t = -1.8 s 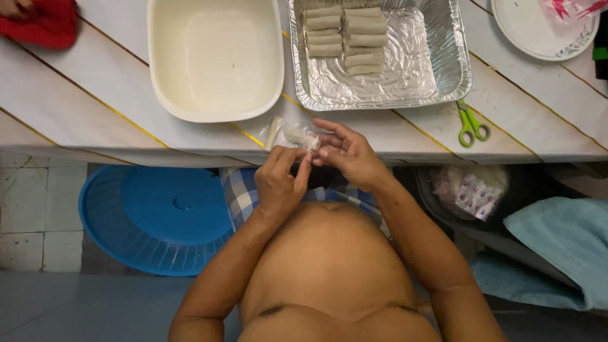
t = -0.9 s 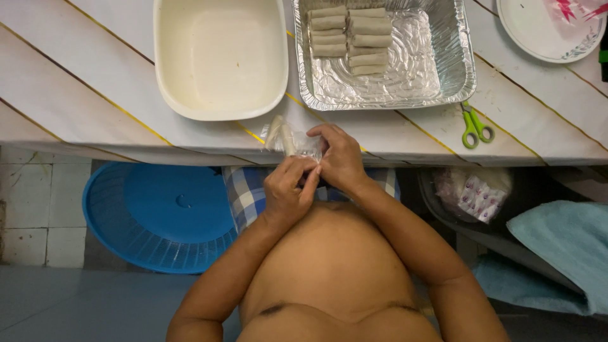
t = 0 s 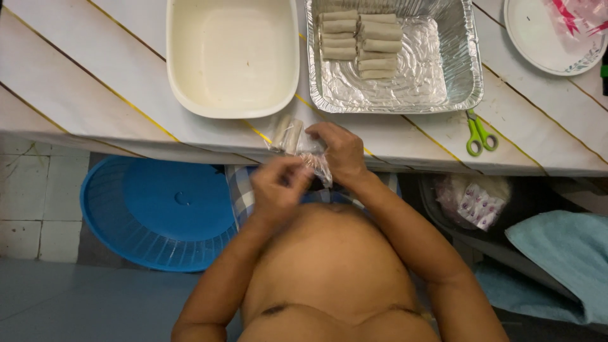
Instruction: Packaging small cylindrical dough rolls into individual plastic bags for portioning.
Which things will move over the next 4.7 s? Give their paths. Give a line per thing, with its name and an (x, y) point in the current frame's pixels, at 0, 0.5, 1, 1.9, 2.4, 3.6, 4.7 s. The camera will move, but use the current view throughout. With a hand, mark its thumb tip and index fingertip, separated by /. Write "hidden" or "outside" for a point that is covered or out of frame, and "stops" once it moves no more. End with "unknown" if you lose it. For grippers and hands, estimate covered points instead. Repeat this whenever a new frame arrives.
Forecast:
left hand: (312, 169)/(304, 163) (271, 146)/(275, 135) (295, 156)/(279, 135) (293, 162)/(275, 158) (292, 152)/(276, 154) stops
right hand: (295, 161)/(308, 134) (298, 147)/(311, 137) (307, 142)/(315, 140) (304, 138)/(300, 133) (325, 149)/(317, 132) (353, 33)/(337, 9) (339, 26)/(343, 20)

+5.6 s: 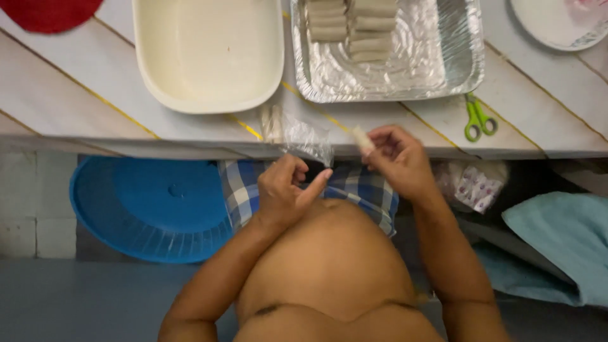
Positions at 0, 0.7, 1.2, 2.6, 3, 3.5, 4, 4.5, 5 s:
clear plastic bag with dough rolls: (295, 134) (292, 137) (290, 138) (286, 137) (289, 135) (293, 143) (306, 170) (316, 169) (308, 163)
cylindrical dough roll: (363, 140) (317, 144) (310, 141) (290, 138) (295, 135) (293, 151) (304, 181) (316, 184) (311, 173)
left hand: (329, 175)/(304, 173) (332, 168)/(322, 168) (327, 171)/(323, 171) (325, 181)/(319, 175) (270, 143)/(259, 149) (266, 148)/(284, 149) (261, 146)/(291, 148) (279, 156)/(297, 141) (272, 160)/(282, 136)
right hand: (367, 152)/(370, 136) (329, 156)/(331, 135) (320, 152)/(327, 135) (302, 155)/(307, 142) (307, 130)/(312, 124) (299, 126)/(305, 118) (308, 154)/(312, 145) (317, 155)/(322, 148) (326, 130)/(330, 126)

